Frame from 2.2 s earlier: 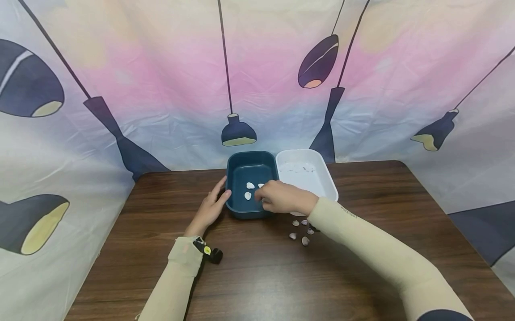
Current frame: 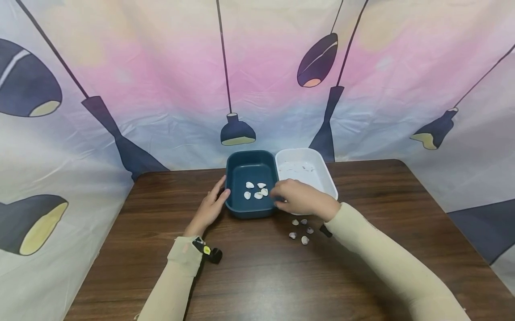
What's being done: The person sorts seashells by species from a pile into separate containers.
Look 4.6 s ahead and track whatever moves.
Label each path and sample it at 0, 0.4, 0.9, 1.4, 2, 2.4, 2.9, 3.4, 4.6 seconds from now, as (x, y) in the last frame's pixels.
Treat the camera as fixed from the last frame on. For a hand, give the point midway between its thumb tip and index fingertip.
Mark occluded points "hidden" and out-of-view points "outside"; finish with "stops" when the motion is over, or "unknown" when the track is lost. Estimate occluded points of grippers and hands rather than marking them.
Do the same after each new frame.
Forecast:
small purple-gray seashell: (292, 235) (292, 235) hidden hidden hidden (296, 210) (295, 189) hidden (290, 182)
right hand: (266, 202) (272, 216) (281, 235) (284, 236) (282, 232) (282, 216) (286, 196) (285, 187) (285, 185)

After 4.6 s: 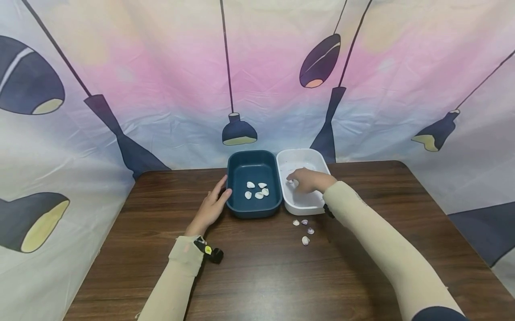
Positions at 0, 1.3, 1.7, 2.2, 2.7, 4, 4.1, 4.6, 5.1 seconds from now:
small pale pink seashell: (306, 241) (306, 241) hidden hidden hidden (308, 182) (307, 182) hidden hidden
right hand: (286, 185) (296, 229) (298, 240) (297, 243) (296, 238) (300, 189) (299, 187) (294, 180) (293, 183)

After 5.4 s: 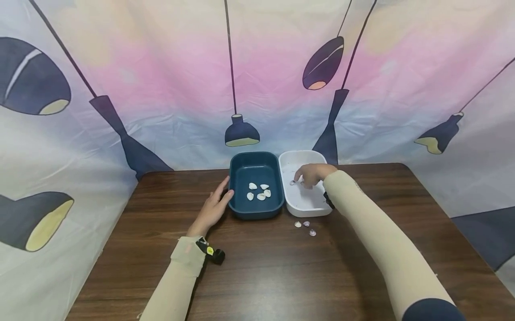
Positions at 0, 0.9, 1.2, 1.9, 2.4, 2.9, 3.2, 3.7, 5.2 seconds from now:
small purple seashell: (313, 233) (313, 233) (313, 233) hidden hidden hidden (311, 211) (311, 187) (312, 181)
right hand: (295, 183) (294, 201) (302, 218) (305, 234) (305, 236) (305, 228) (306, 217) (303, 193) (303, 181)

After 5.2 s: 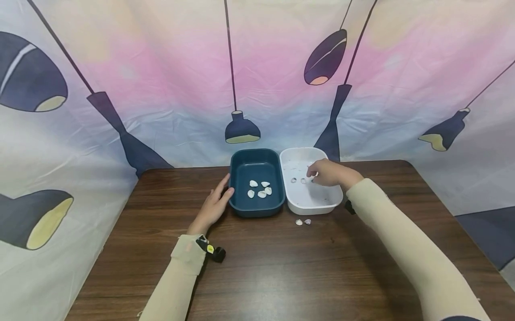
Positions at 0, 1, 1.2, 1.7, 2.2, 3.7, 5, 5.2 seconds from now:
right hand: (305, 179) (297, 228) (296, 226) (292, 227) (287, 221) (291, 189) (301, 227) (299, 227)

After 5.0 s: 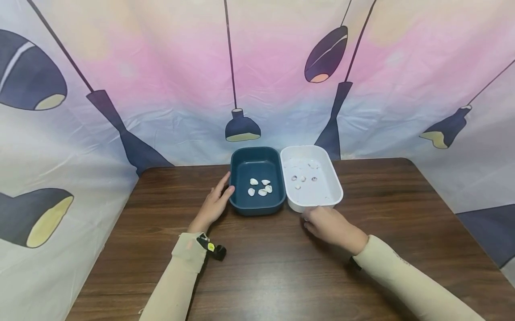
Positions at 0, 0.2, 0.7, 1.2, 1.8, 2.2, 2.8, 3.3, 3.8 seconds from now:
small lavender seashell: hidden hidden hidden (305, 204) (307, 183) (307, 185) stops
right hand: (301, 225) (300, 225) (298, 228) (296, 210) (299, 188) (300, 189) (309, 186) (305, 187) unknown

